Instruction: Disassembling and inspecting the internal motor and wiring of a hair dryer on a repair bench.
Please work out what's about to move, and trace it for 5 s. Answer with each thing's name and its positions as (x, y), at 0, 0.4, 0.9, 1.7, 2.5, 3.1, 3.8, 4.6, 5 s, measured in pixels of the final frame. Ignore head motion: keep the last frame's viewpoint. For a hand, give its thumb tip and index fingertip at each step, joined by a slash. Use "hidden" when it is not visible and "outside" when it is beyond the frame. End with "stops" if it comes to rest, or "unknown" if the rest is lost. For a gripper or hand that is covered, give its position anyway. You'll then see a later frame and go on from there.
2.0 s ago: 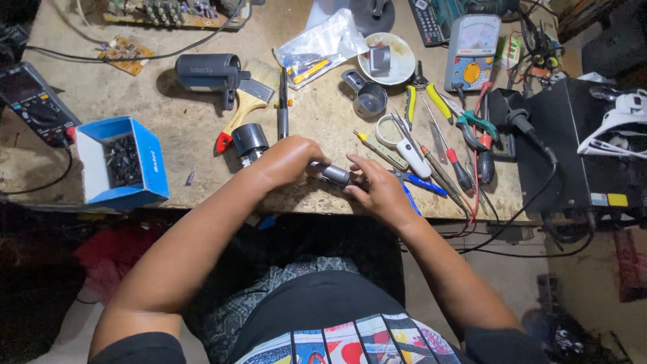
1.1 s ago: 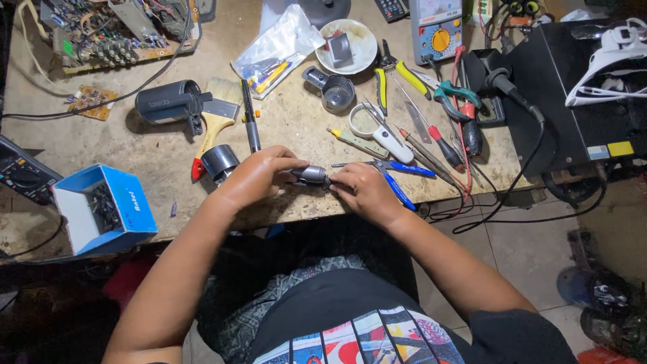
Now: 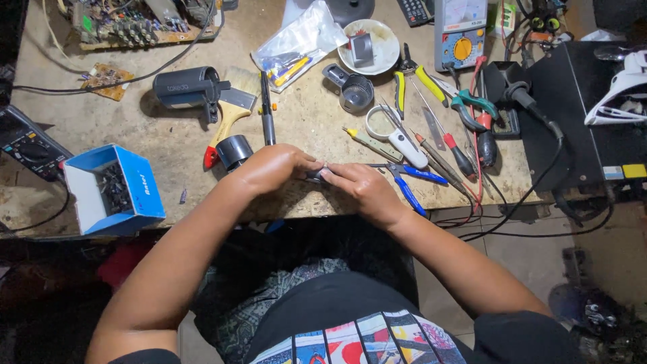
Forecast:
gray hair dryer handle with cord: (317, 177) (315, 175) (315, 173) (307, 191) (297, 201) (294, 205) (291, 204) (288, 197) (293, 193)
gray handle cover shell: (316, 173) (315, 172) (313, 167) (302, 184) (301, 200) (294, 201) (290, 199) (287, 193) (292, 189)
left hand: (301, 176)/(319, 167) (301, 183)/(317, 167) (294, 164)/(306, 157) (309, 187)/(304, 182) (293, 199)/(288, 181) (273, 188)/(282, 185) (267, 194)/(274, 184) (261, 187)/(278, 176) (272, 179)/(281, 175)
right hand: (337, 189)/(326, 175) (332, 188)/(324, 170) (328, 181)/(323, 166) (309, 199)/(311, 181) (302, 213)/(302, 188) (300, 212)/(291, 191) (298, 213)/(292, 190) (294, 200)/(288, 182) (299, 201)/(295, 177)

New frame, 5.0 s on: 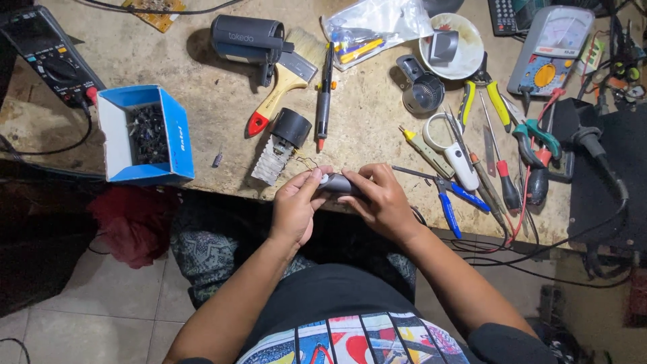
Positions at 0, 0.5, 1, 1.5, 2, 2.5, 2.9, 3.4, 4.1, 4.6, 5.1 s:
gray handle cover shell: (339, 183) (338, 186) (340, 184) (347, 185) (349, 185) (346, 181) (345, 183) (343, 187) (378, 153) stops
left hand: (320, 168)/(328, 165) (320, 171)/(327, 170) (319, 169)/(327, 170) (324, 172)/(331, 171) (327, 177)/(331, 173) (360, 196)/(342, 171) (364, 203)/(340, 173) (364, 204)/(342, 176) (353, 206)/(330, 168) (338, 191)/(333, 177) (337, 193)/(333, 179)
right hand: (342, 197)/(345, 172) (328, 191)/(328, 171) (332, 190)/(333, 171) (352, 202)/(352, 176) (351, 203)/(354, 178) (351, 194)/(350, 183) (349, 198)/(347, 182) (349, 197)/(350, 186) (371, 181)/(369, 168) (358, 196)/(357, 188) (351, 196)/(352, 188)

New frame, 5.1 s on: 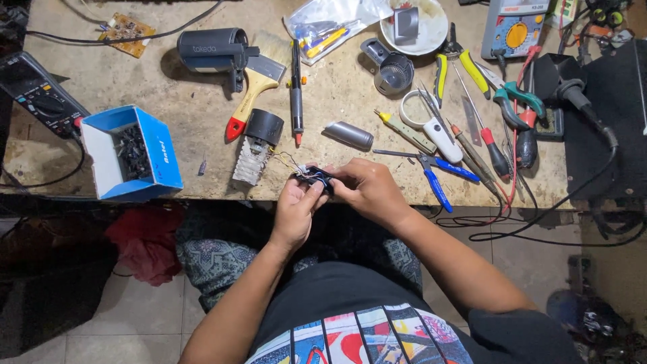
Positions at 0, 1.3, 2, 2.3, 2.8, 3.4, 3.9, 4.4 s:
left hand: (320, 182)/(315, 170) (313, 180)/(314, 169) (313, 178)/(300, 164) (308, 179)/(292, 174) (311, 181)/(285, 170) (312, 178)/(311, 174) (313, 173)/(306, 172) (307, 173)/(302, 168)
right hand: (329, 182)/(330, 174) (325, 196)/(319, 172) (333, 180)/(321, 174) (328, 180)/(323, 177) (327, 193)/(322, 175) (335, 195)/(329, 179) stops

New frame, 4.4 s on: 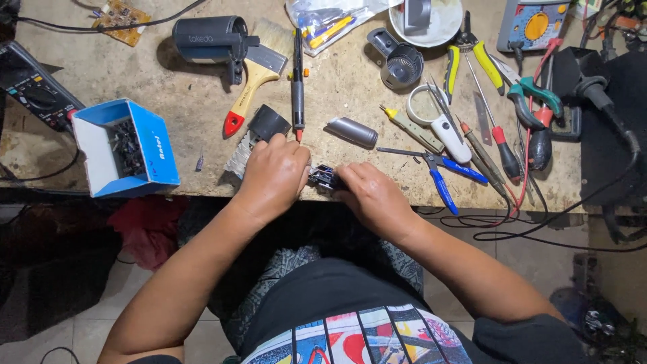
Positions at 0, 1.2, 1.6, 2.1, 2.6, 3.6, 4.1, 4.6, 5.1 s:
left hand: (307, 170)/(302, 165) (311, 164)/(305, 168) (303, 167)/(300, 173) (308, 155)/(302, 162) (302, 190)/(307, 166) (312, 182)/(307, 164) (315, 187)/(311, 169) (325, 188)/(312, 171) (329, 180)/(311, 175)
right hand: (336, 197)/(335, 173) (334, 193)/(334, 177) (332, 196)/(331, 177) (339, 185)/(331, 176) (342, 186)/(327, 176) (338, 196)/(336, 173) (333, 195)/(330, 175) (340, 198)/(340, 167) (347, 196)/(346, 181)

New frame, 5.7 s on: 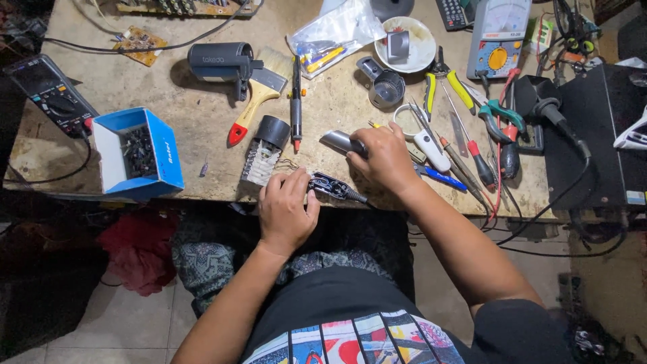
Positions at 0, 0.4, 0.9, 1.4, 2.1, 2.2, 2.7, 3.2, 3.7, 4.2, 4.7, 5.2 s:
gray hair dryer handle with cord: (330, 187) (320, 184) (323, 185) (326, 188) (331, 187) (329, 187) (328, 178) (328, 177) (328, 182) (331, 171) (327, 165) (326, 161)
gray handle cover shell: (343, 143) (324, 179) (323, 180) (326, 182) (330, 182) (329, 182) hidden hidden hidden hidden hidden hidden
small curved gray plastic cap: (397, 47) (397, 47) (397, 47) (397, 47) (397, 47) (397, 47) (397, 47) (397, 47) (397, 47) (397, 47) (397, 47) (416, 19)
left hand: (312, 193)/(309, 177) (318, 201)/(302, 172) (319, 202)/(303, 162) (321, 197)/(315, 164) (320, 192)/(327, 169) (320, 193)/(327, 169) (314, 202)/(302, 184) (316, 170)/(323, 159) (313, 175)/(320, 165) (320, 169)/(323, 157) (322, 166)/(327, 156) (319, 160)/(325, 152)
right hand: (349, 156)/(351, 140) (331, 196)/(336, 182) (333, 194)/(335, 181) (336, 196)/(334, 181) (346, 197)/(345, 184) (341, 198)/(341, 177) (334, 194)/(336, 173) (343, 199)/(343, 177) (347, 204)/(347, 182) (340, 186)/(342, 166) (371, 120)/(371, 111) (415, 27)/(427, 41)

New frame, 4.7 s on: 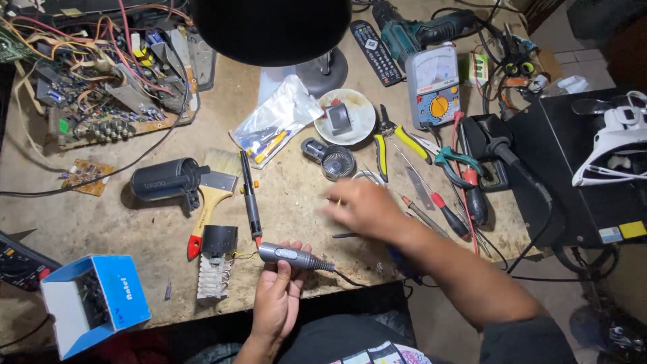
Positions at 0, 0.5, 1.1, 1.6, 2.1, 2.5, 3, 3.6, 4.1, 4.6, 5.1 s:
small curved gray plastic cap: (339, 118) (343, 96) (331, 106) stops
slim red and black screwdriver: (440, 203) hidden hidden hidden hidden hidden hidden hidden (434, 204) (444, 205) (312, 259)
left hand: (282, 261)/(289, 244) (277, 257)/(285, 241) (276, 257)/(284, 242) (277, 257)/(285, 242) (287, 256)/(286, 247) (284, 253)/(284, 245) (282, 248)/(277, 247) stops
right hand: (318, 210)/(319, 195) (342, 106)/(357, 117) (333, 114)/(356, 113) (348, 126)/(359, 120) (354, 118)/(351, 125) (354, 121)/(349, 127) (296, 259)/(295, 255) (299, 267)/(299, 261) (436, 220)/(448, 210) (475, 212)/(516, 194) (336, 265)/(337, 241)

